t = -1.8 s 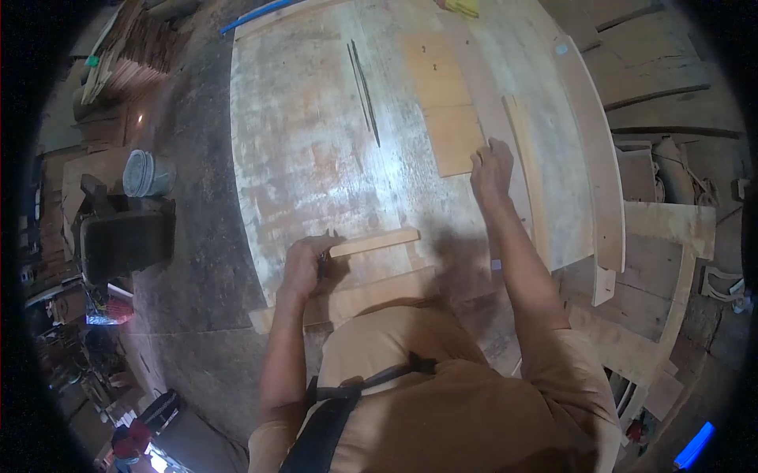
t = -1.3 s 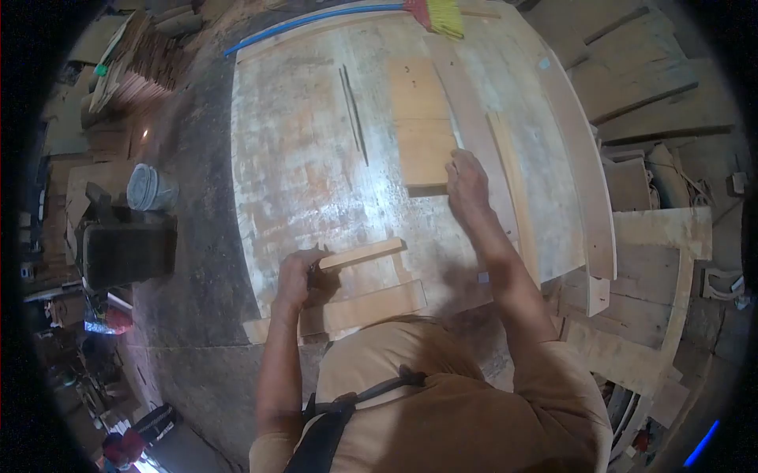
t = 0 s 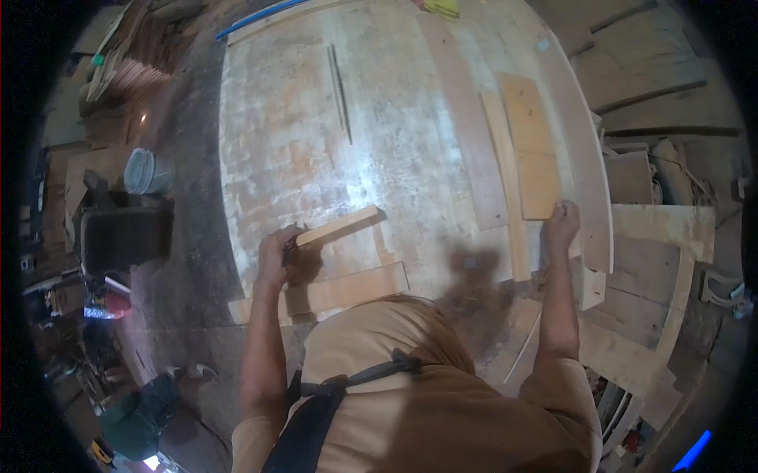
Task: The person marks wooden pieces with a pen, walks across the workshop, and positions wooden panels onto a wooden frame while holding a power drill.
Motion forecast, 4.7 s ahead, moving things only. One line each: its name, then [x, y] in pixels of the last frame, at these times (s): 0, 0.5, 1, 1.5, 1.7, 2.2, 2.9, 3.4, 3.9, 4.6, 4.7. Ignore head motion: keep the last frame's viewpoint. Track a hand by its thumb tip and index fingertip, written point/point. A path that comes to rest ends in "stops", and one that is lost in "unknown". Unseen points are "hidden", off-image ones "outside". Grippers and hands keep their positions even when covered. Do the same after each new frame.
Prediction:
long wooden board: [531, 144] [529, 143] [528, 132] [488, 89] [420, 85] [401, 93] [403, 87] [407, 83] [410, 89] [408, 81] [408, 81]
short wooden board: [338, 225] [337, 224] [337, 225] [339, 225] [337, 227] [352, 184] [359, 170] [358, 156] stops
black marker pen: [290, 248] [290, 247] [290, 248] [293, 252] [292, 249] [305, 198] [307, 180] [305, 155] stops
left hand: [302, 252]/[304, 236] [304, 247]/[303, 235] [305, 246]/[301, 235] [307, 250]/[304, 233] [306, 247]/[303, 231] [313, 197]/[317, 187] [329, 189]/[315, 153] [328, 167]/[317, 135] [333, 164]/[318, 134] stops
right hand: [560, 204]/[560, 203] [535, 195]/[555, 185] [517, 182]/[543, 159] [475, 137]/[507, 119] [405, 130]/[443, 96] [386, 139]/[423, 107] [391, 125]/[406, 95] [390, 104]/[405, 81] [421, 117]/[427, 90] [445, 97]/[466, 76] [445, 90]/[462, 70]

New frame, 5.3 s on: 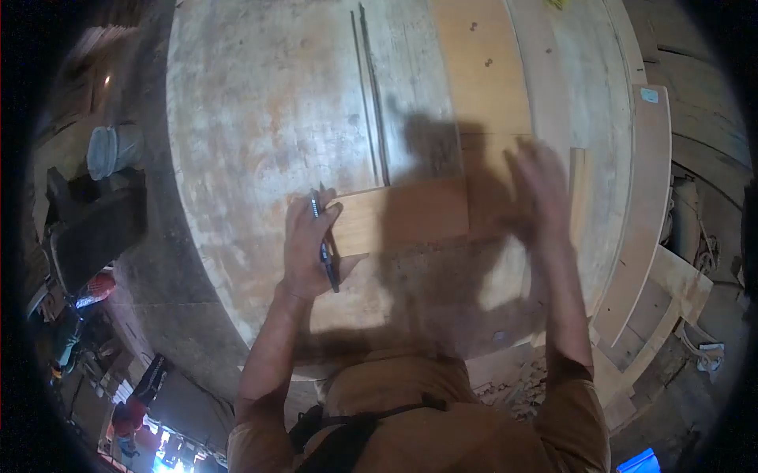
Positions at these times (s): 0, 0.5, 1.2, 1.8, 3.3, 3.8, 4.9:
long wooden board: [488, 106] [493, 109] [493, 133] [490, 159] stops
short wooden board: [399, 216] [399, 215] [357, 264] stops
black marker pen: [324, 242] [326, 241] [324, 342] [317, 414] hidden hidden [209, 443]
left hand: [364, 251]/[337, 205] [362, 250]/[339, 205] [331, 337]/[293, 320] [316, 409]/[288, 409] [311, 419]/[312, 413] [333, 406]/[323, 400] [203, 449]/[205, 446]
right hand: [506, 194]/[537, 147] [482, 235]/[513, 197] [486, 230]/[514, 197] [489, 191]/[506, 166] [225, 338]/[207, 328] [243, 336]/[226, 322] [245, 440]/[250, 429]

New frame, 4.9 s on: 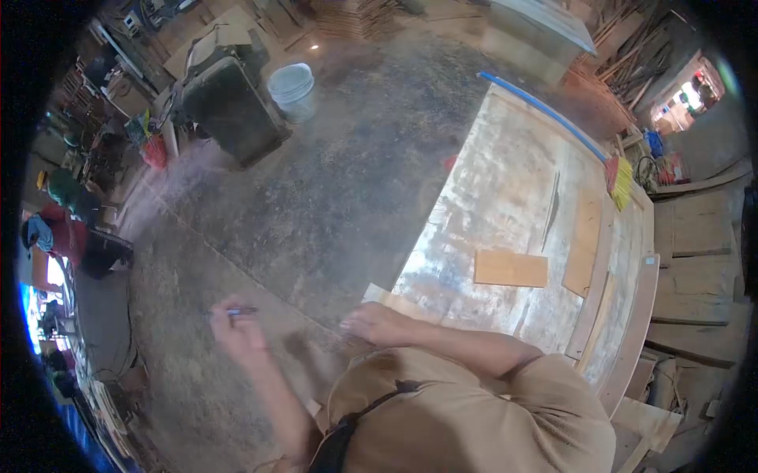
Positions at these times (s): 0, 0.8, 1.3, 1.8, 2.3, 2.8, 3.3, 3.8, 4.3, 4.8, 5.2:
black marker pen: [237, 311] [354, 335] [335, 359] [296, 319] [230, 330] hidden hidden hidden hidden hidden hidden
left hand: [216, 307]/[224, 308] [354, 347]/[351, 339] [336, 370]/[335, 360] [299, 338]/[294, 328] [233, 338]/[230, 331] [264, 394]/[266, 396] [228, 379]/[233, 378] [206, 366]/[208, 367] [160, 379]/[168, 372] [150, 371]/[155, 371] [128, 365]/[135, 367]
right hand: [344, 328]/[346, 328] [360, 332]/[353, 329] [347, 349]/[338, 349] [305, 319]/[287, 306] [235, 325]/[221, 309] [198, 332]/[192, 322] [171, 275]/[171, 269] [142, 291]/[140, 288] [127, 301]/[127, 294] [82, 329]/[82, 332] [51, 324]/[54, 333]

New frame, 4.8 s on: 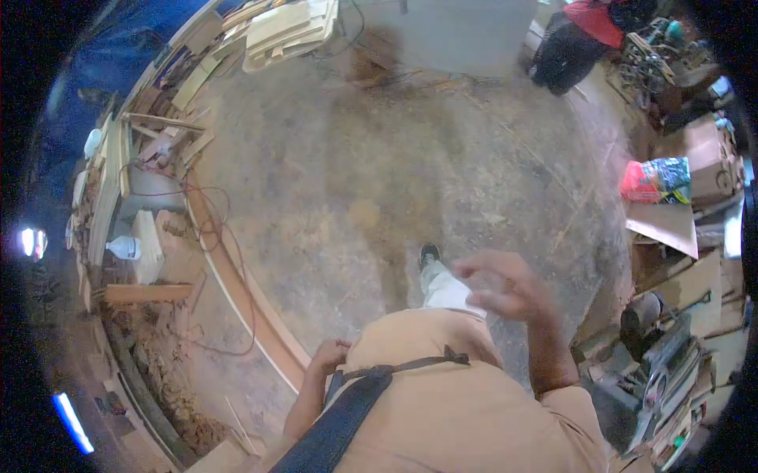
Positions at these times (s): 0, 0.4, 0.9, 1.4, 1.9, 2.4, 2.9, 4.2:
left hand: [355, 353]/[356, 348] [362, 283]/[360, 279] [350, 162]/[349, 155] outside outside outside outside outside
right hand: [465, 302]/[457, 263] [587, 148]/[520, 171] outside outside outside outside outside outside

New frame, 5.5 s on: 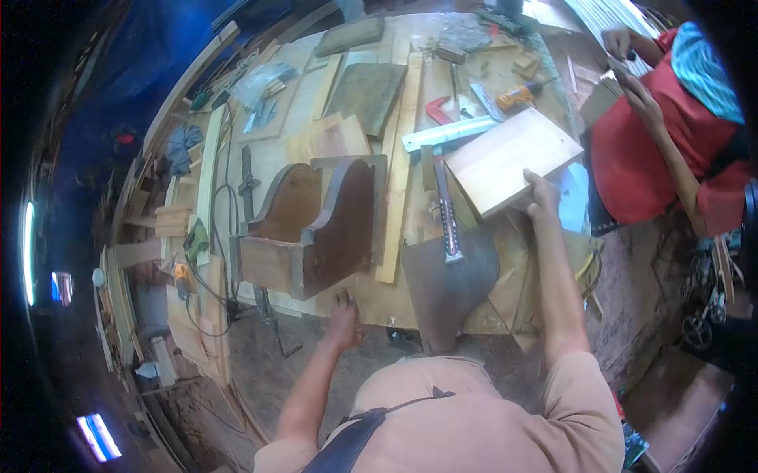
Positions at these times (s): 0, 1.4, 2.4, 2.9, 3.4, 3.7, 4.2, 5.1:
pale wooden panel: [513, 161] [446, 116] stops
orange cordless drill: [518, 97] [519, 99] [452, 264] [287, 403] [264, 403] [274, 394] [281, 378] [291, 373]
dark wooden box frame: [310, 227] [310, 227] [310, 227] [310, 227] [310, 227] [297, 228] [304, 223] [297, 253]
left hand: [362, 334]/[350, 296] [358, 331]/[353, 295] [370, 328]/[358, 296] [305, 423]/[315, 400] [285, 407]/[279, 395] [295, 395]/[289, 388] [303, 384]/[291, 370] [311, 378]/[289, 356]
right hand: [523, 170]/[528, 168] [520, 130]/[532, 128] [441, 334]/[470, 307] [327, 420]/[320, 408] [292, 361]/[282, 347] [257, 295]/[257, 256] [280, 277]/[263, 239] [287, 324]/[266, 304]

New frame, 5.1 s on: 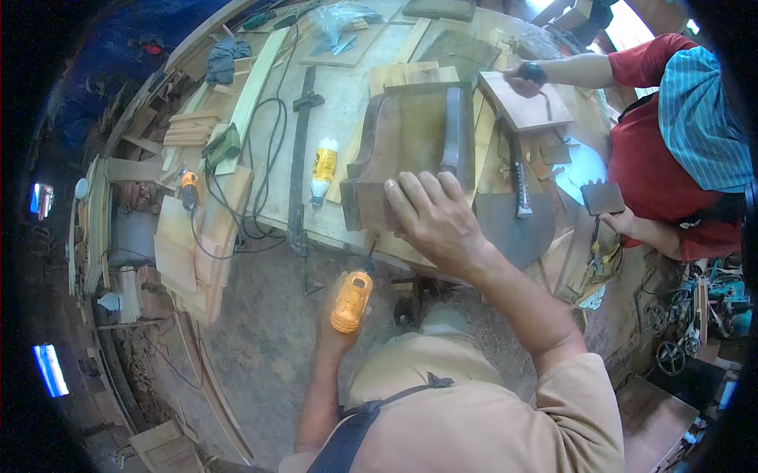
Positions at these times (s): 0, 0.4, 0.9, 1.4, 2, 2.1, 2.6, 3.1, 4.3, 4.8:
orange cordless drill: [352, 298] [341, 290] [342, 289] [347, 289] [335, 292] [332, 292] stops
dark wooden box frame: [409, 154] [421, 138] [422, 143] [423, 146] [411, 177] [414, 176] [397, 167] [402, 157] [472, 120] [490, 119]
left hand: [369, 309]/[348, 278] [361, 305]/[344, 284] [364, 306]/[348, 286] [367, 305]/[350, 286] [358, 308]/[346, 287] [355, 307]/[344, 287] [350, 308]/[338, 286] [346, 307]/[334, 284] [347, 305]/[337, 288] [353, 306]/[341, 291]
right hand: [411, 213]/[399, 180] [434, 168]/[428, 112] [442, 146]/[437, 102] [430, 136]/[427, 91] [427, 268]/[412, 241] [427, 267]/[418, 233] [417, 229]/[392, 189] [409, 231]/[399, 204] [470, 167]/[488, 133] [476, 193]/[490, 154]

